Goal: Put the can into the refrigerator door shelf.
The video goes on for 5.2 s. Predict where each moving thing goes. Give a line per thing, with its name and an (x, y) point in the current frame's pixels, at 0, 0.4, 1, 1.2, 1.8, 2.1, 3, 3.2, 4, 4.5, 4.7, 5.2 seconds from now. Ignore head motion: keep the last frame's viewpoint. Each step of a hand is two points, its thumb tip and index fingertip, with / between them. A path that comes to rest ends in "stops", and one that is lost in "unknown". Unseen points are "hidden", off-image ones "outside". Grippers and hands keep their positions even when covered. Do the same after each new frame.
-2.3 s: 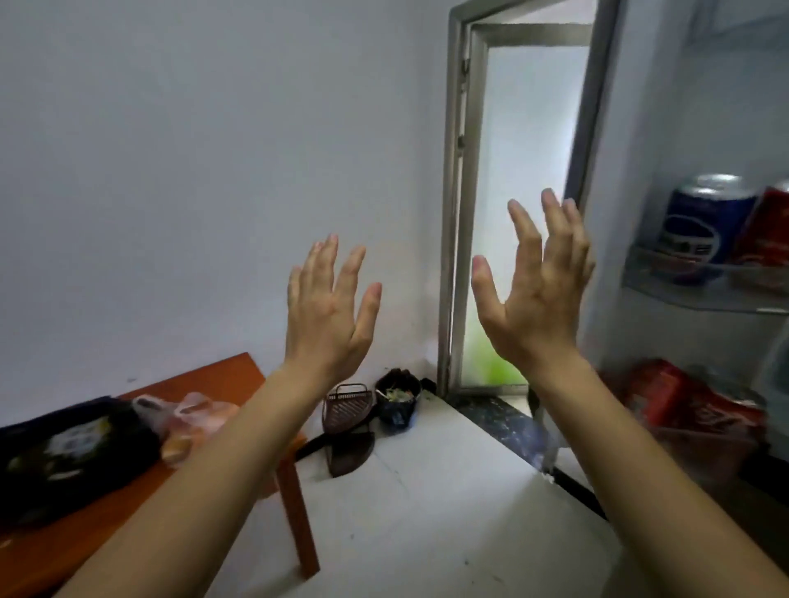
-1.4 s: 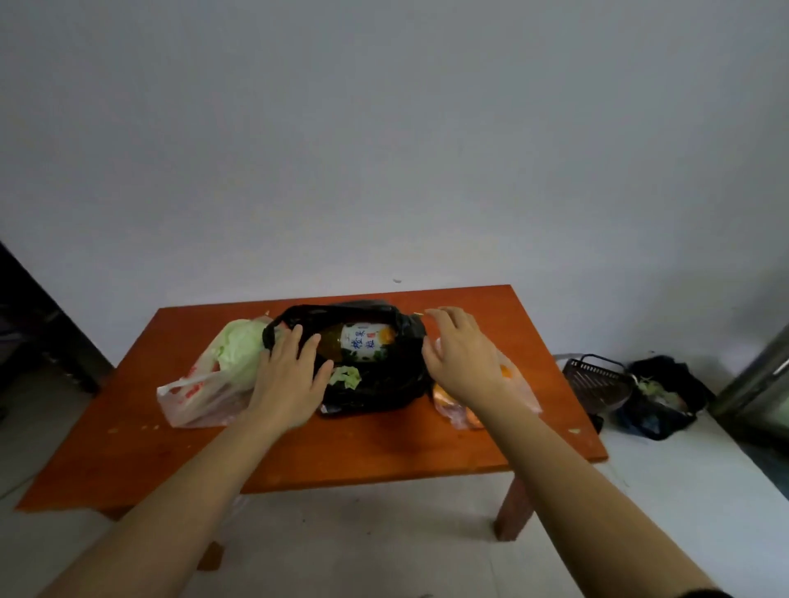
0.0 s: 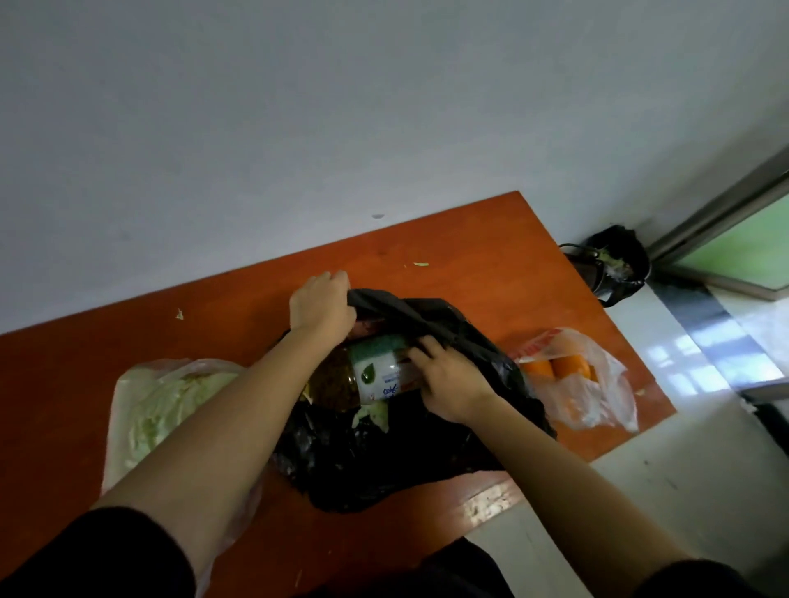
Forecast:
red cola can: (367, 328) (367, 328) (379, 338) (376, 336) (387, 334) (440, 328) hidden hidden hidden hidden hidden hidden
black plastic bag: (404, 401) (410, 379) (403, 394) (402, 391) (410, 402) (437, 447) stops
left hand: (344, 302)/(346, 291) (352, 285)/(351, 259) (390, 342)/(381, 337) (382, 345)/(379, 335) (401, 341)/(377, 315) (454, 318)/(423, 297) unknown
right hand: (425, 384)/(408, 350) (481, 294)/(480, 295) (438, 343)/(440, 340) (434, 338)/(438, 343) (446, 304)/(442, 327) (486, 288)/(447, 321) unknown

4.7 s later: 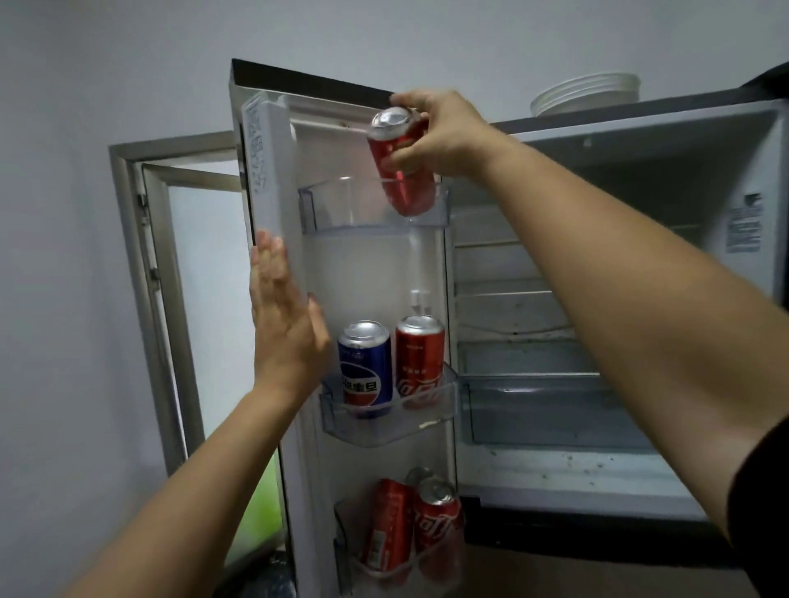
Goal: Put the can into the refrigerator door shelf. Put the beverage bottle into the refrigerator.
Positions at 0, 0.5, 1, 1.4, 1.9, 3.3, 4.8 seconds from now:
red cola can: (402, 162) (373, 202) (386, 197) stops
left hand: (307, 299)/(275, 238) (306, 299)/(272, 240) (309, 307)/(275, 255) (178, 480)/(157, 428) unknown
right hand: (386, 171)/(397, 110) (362, 209)/(328, 187) (375, 198)/(371, 175) (338, 367)/(364, 308) outside unknown

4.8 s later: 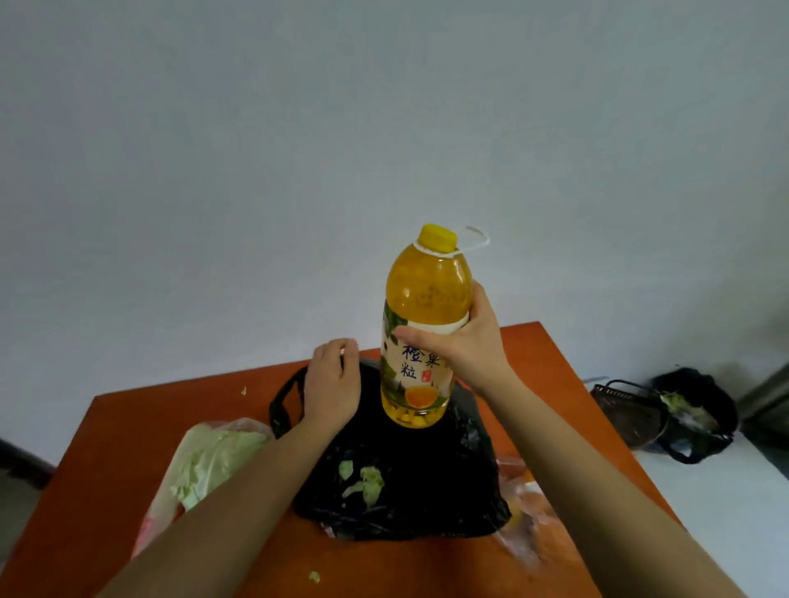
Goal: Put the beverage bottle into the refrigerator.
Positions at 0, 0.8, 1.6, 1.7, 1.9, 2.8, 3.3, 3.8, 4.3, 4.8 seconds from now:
large orange juice bottle: (423, 333) outside hidden hidden hidden hidden hidden hidden hidden hidden
black plastic bag: (394, 459) (383, 422) stops
left hand: (347, 337)/(351, 346) (648, 557)/outside unknown

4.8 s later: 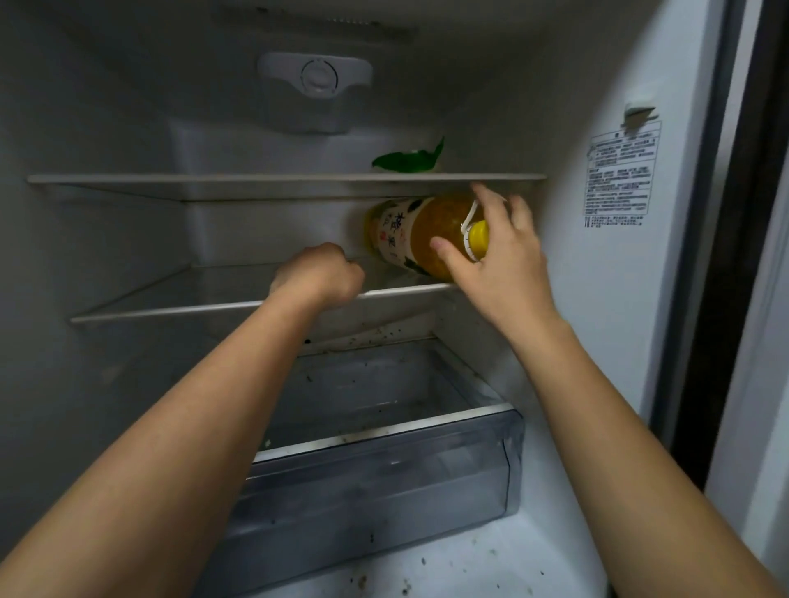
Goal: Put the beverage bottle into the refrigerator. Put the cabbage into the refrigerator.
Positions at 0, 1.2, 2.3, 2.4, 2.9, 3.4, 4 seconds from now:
left hand: (348, 265)/(340, 273) (347, 385)/(332, 354) unknown
right hand: (437, 240)/(475, 184) (451, 382)/(474, 336) unknown

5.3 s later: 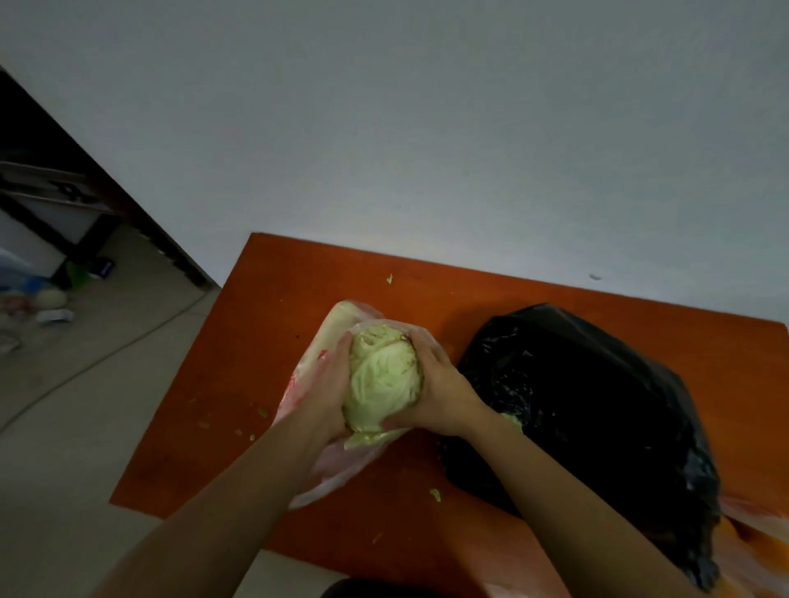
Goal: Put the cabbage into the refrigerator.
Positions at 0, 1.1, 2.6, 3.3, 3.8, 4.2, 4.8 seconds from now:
green cabbage: (382, 377) (642, 436) hidden hidden hidden hidden hidden
left hand: (350, 323)/(372, 353) (644, 364)/(639, 357) unknown
right hand: (380, 426)/(411, 326) (551, 532)/outside unknown

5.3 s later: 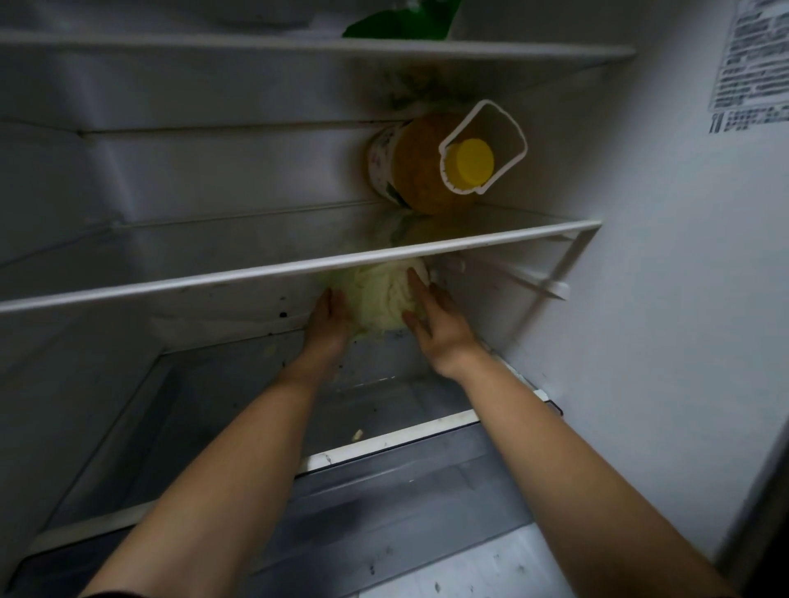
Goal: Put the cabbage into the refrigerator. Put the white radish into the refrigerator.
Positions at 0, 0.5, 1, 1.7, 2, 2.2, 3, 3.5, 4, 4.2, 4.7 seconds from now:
left hand: (338, 290)/(342, 288) (339, 316)/(336, 312) (320, 432)/(293, 397) unknown
right hand: (406, 311)/(411, 270) (423, 333)/(429, 294) (427, 398)/(437, 364) unknown

